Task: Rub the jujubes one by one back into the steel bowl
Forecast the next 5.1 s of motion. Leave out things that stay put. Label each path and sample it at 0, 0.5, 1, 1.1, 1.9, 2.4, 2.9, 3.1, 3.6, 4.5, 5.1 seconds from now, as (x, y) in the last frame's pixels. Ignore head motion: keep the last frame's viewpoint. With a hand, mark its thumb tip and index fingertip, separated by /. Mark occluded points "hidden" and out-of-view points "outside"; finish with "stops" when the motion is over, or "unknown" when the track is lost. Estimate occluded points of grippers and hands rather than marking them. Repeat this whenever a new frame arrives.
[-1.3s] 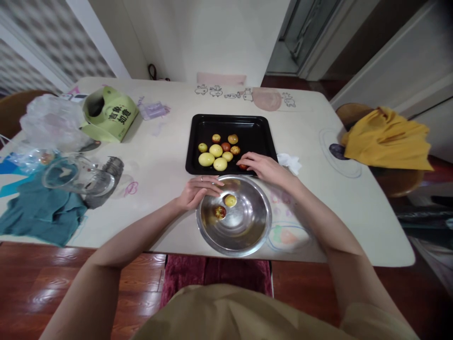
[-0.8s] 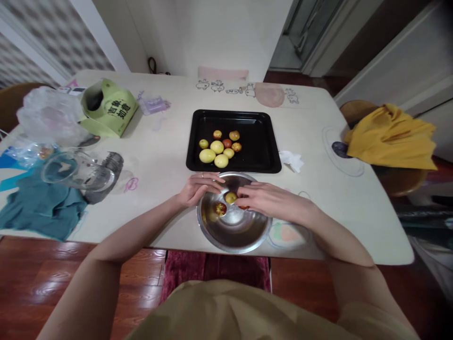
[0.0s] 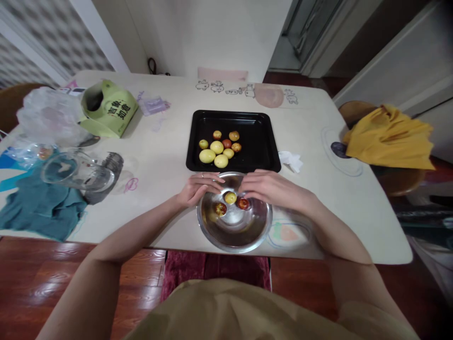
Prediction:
brown mottled jujube: (236, 147) (236, 147) (239, 156) (239, 156) (233, 220) (230, 223) stops
yellow-brown jujube: (234, 136) (234, 136) (234, 136) (234, 136) (234, 136) (234, 136) (234, 136) (234, 136) (235, 139) (234, 211) (233, 210)
right hand: (241, 194)/(239, 197) (247, 156)/(234, 141) (240, 161)/(235, 153) (239, 162)/(235, 154) (238, 219)/(230, 221) (232, 223)/(228, 225) (243, 143)/(237, 139) (238, 135)/(232, 128) (235, 145)/(232, 137) (238, 215)/(227, 208) (236, 214)/(228, 210)

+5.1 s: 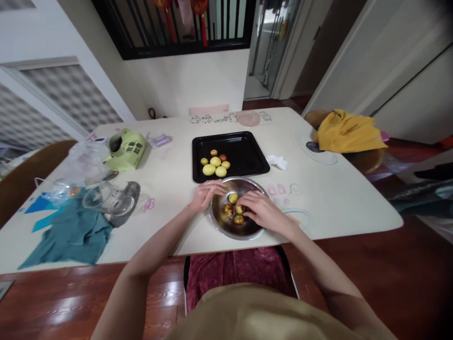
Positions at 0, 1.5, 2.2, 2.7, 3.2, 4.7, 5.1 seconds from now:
green jujube: (204, 161) (228, 182) (227, 198) (228, 202) stops
orange-yellow jujube: (214, 153) (214, 153) (214, 153) (214, 153) (214, 153) (236, 181) (249, 203)
left hand: (213, 190)/(226, 197) (229, 186)/(234, 184) (223, 204)/(231, 194) (222, 205)/(231, 197) (213, 148)/(221, 144) (235, 186)/(238, 185) (248, 209)/(256, 209)
right hand: (242, 213)/(235, 209) (268, 208)/(254, 207) (268, 208)/(254, 209) (267, 208)/(254, 209) (267, 208)/(255, 209) (268, 209)/(254, 209) (271, 210)/(257, 211)

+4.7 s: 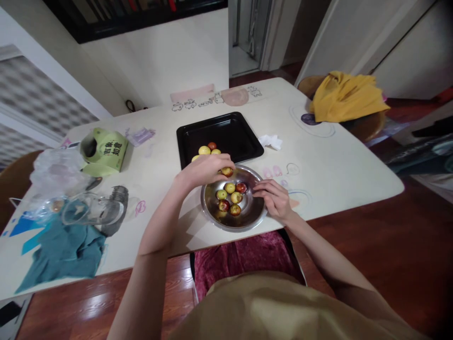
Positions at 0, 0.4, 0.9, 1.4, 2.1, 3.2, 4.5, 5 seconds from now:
orange-yellow jujube: (227, 171) (244, 192) (249, 195) stops
small yellow fruit: (216, 152) (216, 152) (216, 152) (216, 152) (217, 152) (235, 167) (246, 207) (246, 207)
left hand: (227, 175)/(231, 174) (244, 199)/(252, 197) (248, 201)/(252, 196) (251, 199)/(251, 189) (220, 160)/(221, 156) (235, 173)/(239, 166) (244, 211)/(248, 204) (217, 153)/(220, 140)

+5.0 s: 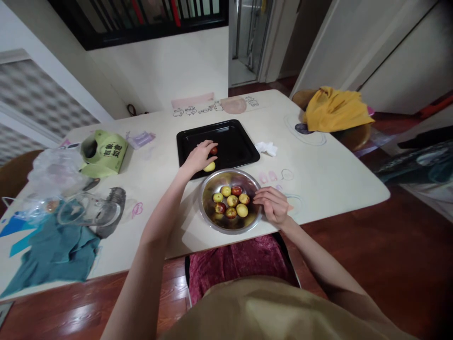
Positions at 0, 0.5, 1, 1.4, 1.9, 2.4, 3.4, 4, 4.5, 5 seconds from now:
red jujube: (214, 151) (214, 151) (216, 151) (224, 195) stops
left hand: (215, 157)/(219, 146) (213, 156)/(218, 150) (217, 158)/(221, 151) (221, 200)/(227, 198) (226, 201)/(228, 194) (224, 199)/(228, 193) (216, 205)/(231, 188) (214, 204)/(235, 185) (195, 169)/(204, 154) (196, 172)/(202, 161)
right hand: (264, 201)/(252, 206) (264, 201)/(252, 206) (264, 201)/(252, 206) (264, 202)/(252, 206) (264, 202)/(252, 207) (262, 201)/(251, 206) (260, 204)/(250, 207) (255, 220)/(242, 215) (251, 217)/(239, 214) (254, 214)/(241, 207)

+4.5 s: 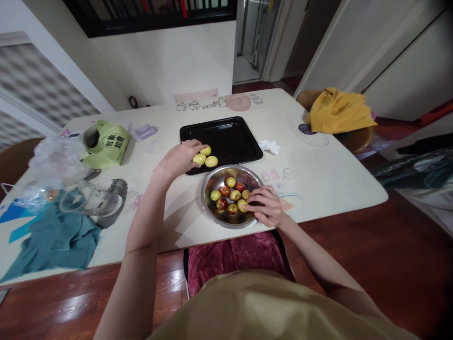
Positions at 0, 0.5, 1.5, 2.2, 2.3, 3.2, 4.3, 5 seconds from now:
large oval yellow fruit: (199, 160) (200, 160) (224, 185) (228, 196) stops
round yellow fruit: (211, 161) (211, 161) (211, 161) (211, 161) (211, 161) (211, 161) (235, 183) (234, 183)
left hand: (199, 164)/(208, 149) (199, 167)/(205, 156) (222, 193)/(232, 183) (225, 206)/(235, 193) (228, 203)/(235, 191) (212, 166)/(218, 159) (231, 186)/(245, 186) (216, 156)/(226, 150)
right hand: (253, 213)/(241, 210) (256, 210)/(243, 203) (259, 206)/(244, 203) stops

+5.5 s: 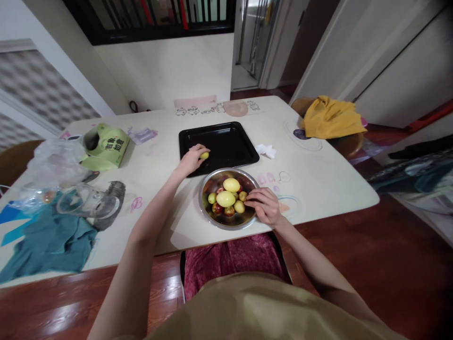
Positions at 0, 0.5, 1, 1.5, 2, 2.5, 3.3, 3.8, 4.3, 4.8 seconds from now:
round yellow fruit: (204, 155) (214, 153) (243, 187) (245, 198) (244, 198) (244, 198) (242, 197) stops
left hand: (203, 160)/(210, 152) (217, 158)/(221, 150) (244, 194)/(252, 187) (244, 204)/(249, 197) (244, 205)/(247, 195) (245, 208)/(249, 196) (240, 205)/(246, 194) (241, 208)/(249, 194) (218, 156)/(222, 145) (212, 155)/(216, 148)
right hand: (254, 206)/(242, 206) (255, 206)/(243, 206) (260, 205)/(245, 203) (264, 204)/(251, 205) (263, 203)/(249, 205) (262, 204)/(249, 205) (256, 204)/(246, 204) (258, 204)/(245, 205) (265, 196)/(251, 192) (258, 184)/(253, 181)

